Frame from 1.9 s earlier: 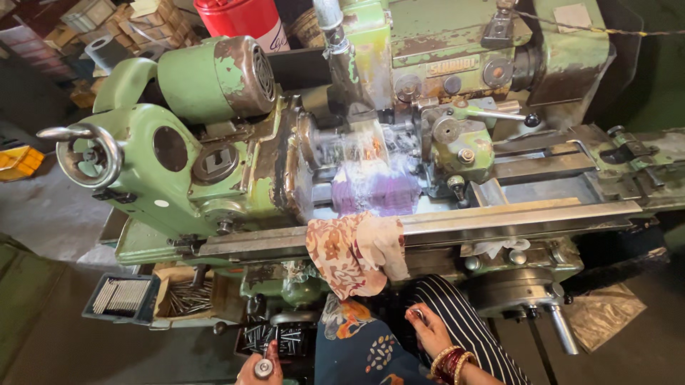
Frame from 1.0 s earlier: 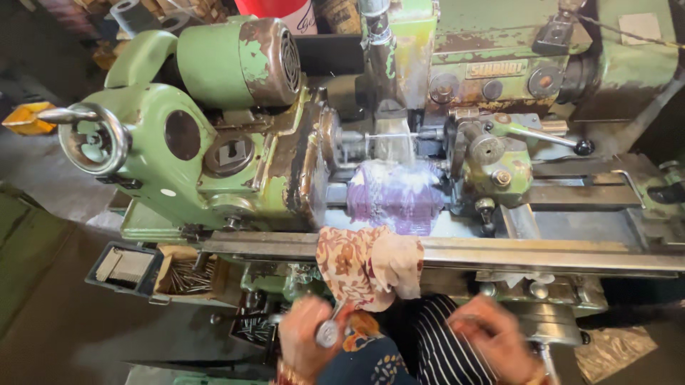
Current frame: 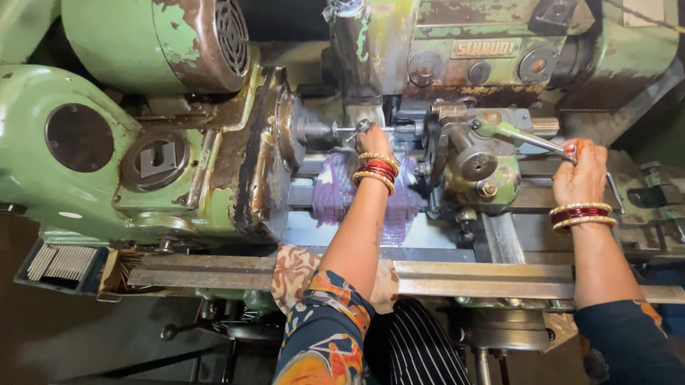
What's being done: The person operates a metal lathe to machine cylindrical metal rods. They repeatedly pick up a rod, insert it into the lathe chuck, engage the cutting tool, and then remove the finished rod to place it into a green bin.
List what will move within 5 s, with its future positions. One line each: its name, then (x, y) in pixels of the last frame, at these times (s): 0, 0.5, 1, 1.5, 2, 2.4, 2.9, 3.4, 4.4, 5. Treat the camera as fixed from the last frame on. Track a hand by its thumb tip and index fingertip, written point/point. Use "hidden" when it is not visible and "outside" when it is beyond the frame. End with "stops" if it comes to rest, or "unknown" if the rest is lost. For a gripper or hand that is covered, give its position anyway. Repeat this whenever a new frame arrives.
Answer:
steel rod: (390, 129) (390, 129) (390, 129) (390, 129) (390, 129) (390, 129) (390, 129) (383, 135) (373, 144) (376, 144)
steel rod: (351, 137) (349, 135) (349, 134) (347, 134) (346, 135) (346, 133) (350, 133) (370, 130) (371, 126) (366, 124)
round metal drive collar: (364, 125) (362, 121) (360, 122) (359, 120) (358, 121) (359, 120) (362, 121) (345, 119) (340, 128) (337, 127)
left hand: (372, 123)/(373, 132) (369, 118)/(376, 124) (370, 119)/(378, 127) (368, 118)/(373, 127) (367, 117)/(375, 128) (368, 115)/(377, 124) (370, 111)/(376, 123) (350, 101)/(356, 106) (342, 111)/(355, 112) (348, 107)/(359, 118)
right hand: (573, 152)/(567, 150) (574, 147)/(566, 147) (577, 154)/(566, 145) (579, 150)/(567, 147) (579, 145)/(569, 149) (583, 148)/(572, 150) (581, 152)/(578, 153) (565, 167)/(571, 162) (565, 164)/(566, 156) (620, 223)/(623, 217)

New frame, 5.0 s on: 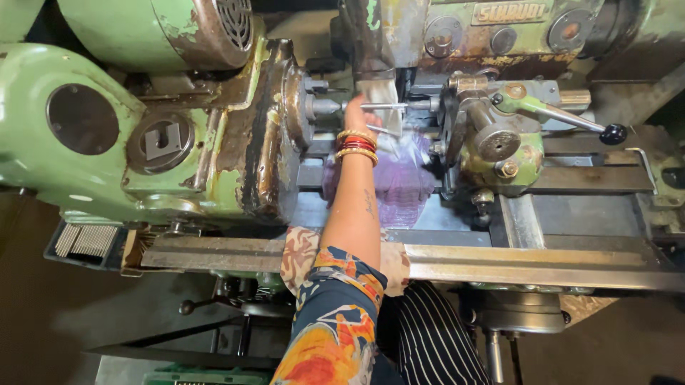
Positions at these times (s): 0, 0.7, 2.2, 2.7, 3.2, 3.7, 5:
steel rod: (383, 130) (228, 205) hidden hidden hidden hidden hidden
round metal drive collar: hidden (203, 218) (304, 300) (320, 291) (319, 293) (317, 298) (288, 332)
left hand: (360, 85)/(372, 97) (223, 222)/(213, 208) (294, 359)/(281, 355) outside outside outside (277, 365)/(264, 354)
right hand: (652, 215)/(656, 208) (513, 294)/(525, 279) (323, 297)/(327, 299) (338, 287)/(343, 287) (338, 289)/(343, 290) (333, 290)/(340, 294) (319, 315)/(315, 317)

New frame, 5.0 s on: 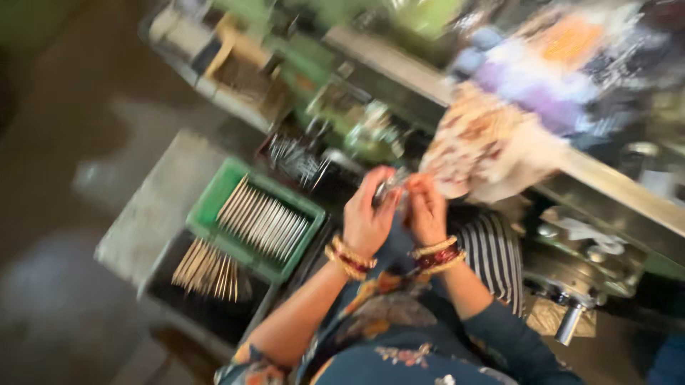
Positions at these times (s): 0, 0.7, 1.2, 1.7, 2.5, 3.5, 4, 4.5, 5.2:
steel rod: (383, 192) (374, 210) (327, 187) (334, 184) outside (555, 19) (554, 18) stops
round metal drive collar: (398, 179) (342, 193) (314, 201) (323, 199) hidden (583, 9) (582, 7) stops
left hand: (392, 192)/(383, 179) (424, 267)/(405, 261) (328, 183)/(307, 202) (334, 182)/(313, 199) (603, 20)/(577, 42) (576, 15)/(572, 31) (575, 12)/(573, 31) stops
right hand: (417, 185)/(410, 186) (412, 243)/(402, 264) (443, 238)/(440, 241) (436, 236)/(433, 238) outside outside outside outside outside

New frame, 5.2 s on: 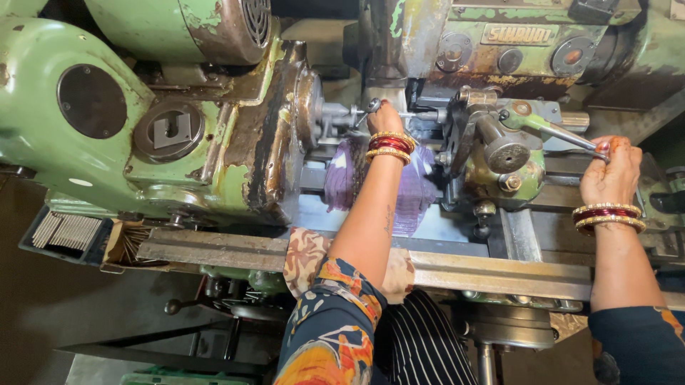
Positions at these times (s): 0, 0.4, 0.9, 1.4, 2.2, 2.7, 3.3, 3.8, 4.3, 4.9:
steel rod: (405, 114) (405, 114) (405, 114) (405, 114) (390, 141) (392, 133) (296, 188) (184, 251) (189, 324) outside
steel rod: (361, 119) (362, 117) (363, 117) (406, 129) (386, 122) (389, 116) (383, 110) (383, 110) hidden hidden
round metal drive collar: (374, 105) (373, 105) (374, 105) (373, 106) (357, 113) (356, 114) (352, 109) (352, 109) hidden hidden
round metal drive collar: (353, 112) (353, 112) (353, 112) (353, 112) hidden hidden hidden (176, 235) (257, 374) (261, 360)
left hand: (381, 96)/(391, 109) (382, 98)/(389, 109) (383, 98)/(390, 107) (381, 89)/(387, 112) (359, 93)/(371, 102) (355, 98)/(369, 98) (416, 122)/(399, 123) (194, 242)/(188, 231) (262, 374)/(244, 358) outside
right hand: (608, 162)/(598, 157) (609, 156)/(597, 156) (609, 154)/(600, 154) (603, 151)/(585, 151) (610, 152)/(606, 150) (593, 167)/(594, 155) (620, 292)/(629, 283) (498, 316)/(496, 304) (272, 344)/(270, 350) (307, 375)/outside

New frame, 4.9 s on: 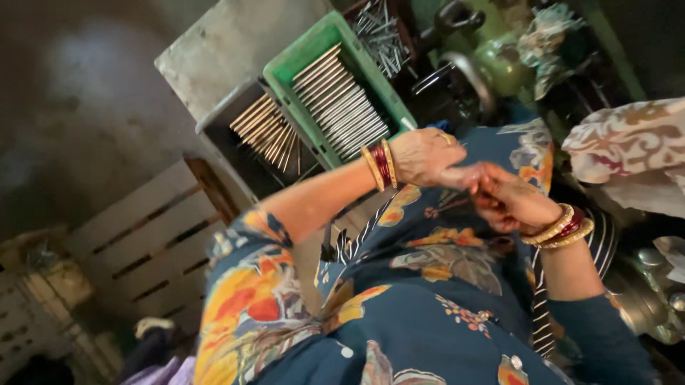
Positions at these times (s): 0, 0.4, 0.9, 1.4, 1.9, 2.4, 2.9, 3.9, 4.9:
steel rod: (512, 104) (483, 150) hidden hidden hidden hidden hidden hidden hidden
steel rod: hidden hidden hidden hidden hidden (457, 111) (447, 177) (516, 138) (412, 58)
round metal drive collar: (483, 123) (500, 121) (523, 130) (523, 132) (520, 129) (496, 111) (494, 119) hidden (393, 70)
small metal key: hidden hidden hidden hidden hidden hidden hidden (535, 180) (514, 190)
left hand: (460, 176)/(462, 156) (488, 164)/(477, 140) (340, 109)/(349, 103) (299, 174)/(300, 175) (292, 166)/(291, 161) (451, 126)/(462, 99) (497, 132)/(502, 115) (529, 140)/(494, 132) (430, 57)/(408, 69)
right hand: (488, 171)/(480, 184) (524, 145)/(518, 150) (534, 142)/(530, 148) (538, 144)/(533, 153) (533, 141)/(528, 150) (508, 130)/(496, 139) (525, 133)/(519, 134) (534, 178)/(524, 180) (510, 176)/(509, 177)

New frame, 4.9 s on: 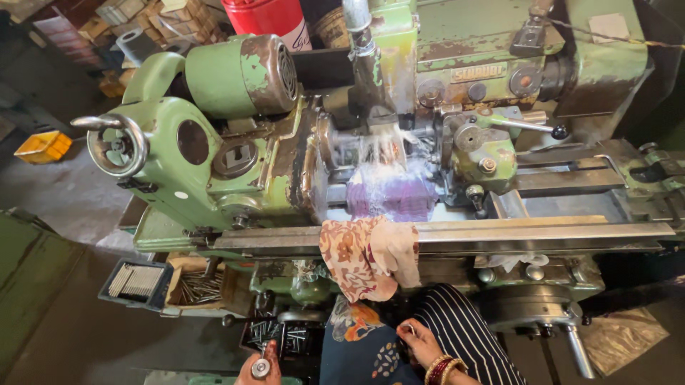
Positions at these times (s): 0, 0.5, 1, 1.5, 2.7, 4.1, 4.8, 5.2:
steel rod: (263, 350) (282, 341) (363, 126) (418, 173) (371, 151) (371, 150) (376, 149) (396, 148)
round metal drive collar: (260, 368) (278, 357) hidden hidden (378, 142) (379, 140) (384, 139) (369, 137)
tailstock lever with black knob: (521, 124) (521, 124) (521, 124) (528, 131) (529, 130) (527, 130) (531, 131) (533, 135)
small metal key: (411, 330) (413, 334) (595, 128) hidden hidden hidden hidden hidden
left hand: (273, 336)/(268, 356) (292, 333)/(284, 351) (379, 126)/(381, 127) (396, 141)/(401, 146) (387, 137)/(391, 141) (388, 135)/(390, 139) (391, 130)/(396, 137) (375, 125)/(380, 132)
right hand: (397, 327)/(397, 328) (400, 338)/(401, 339) (590, 132)/(585, 132) (570, 147)/(563, 140) (571, 142)/(560, 137) (569, 133)/(562, 140) (578, 138)/(571, 145) (572, 146)/(573, 150)

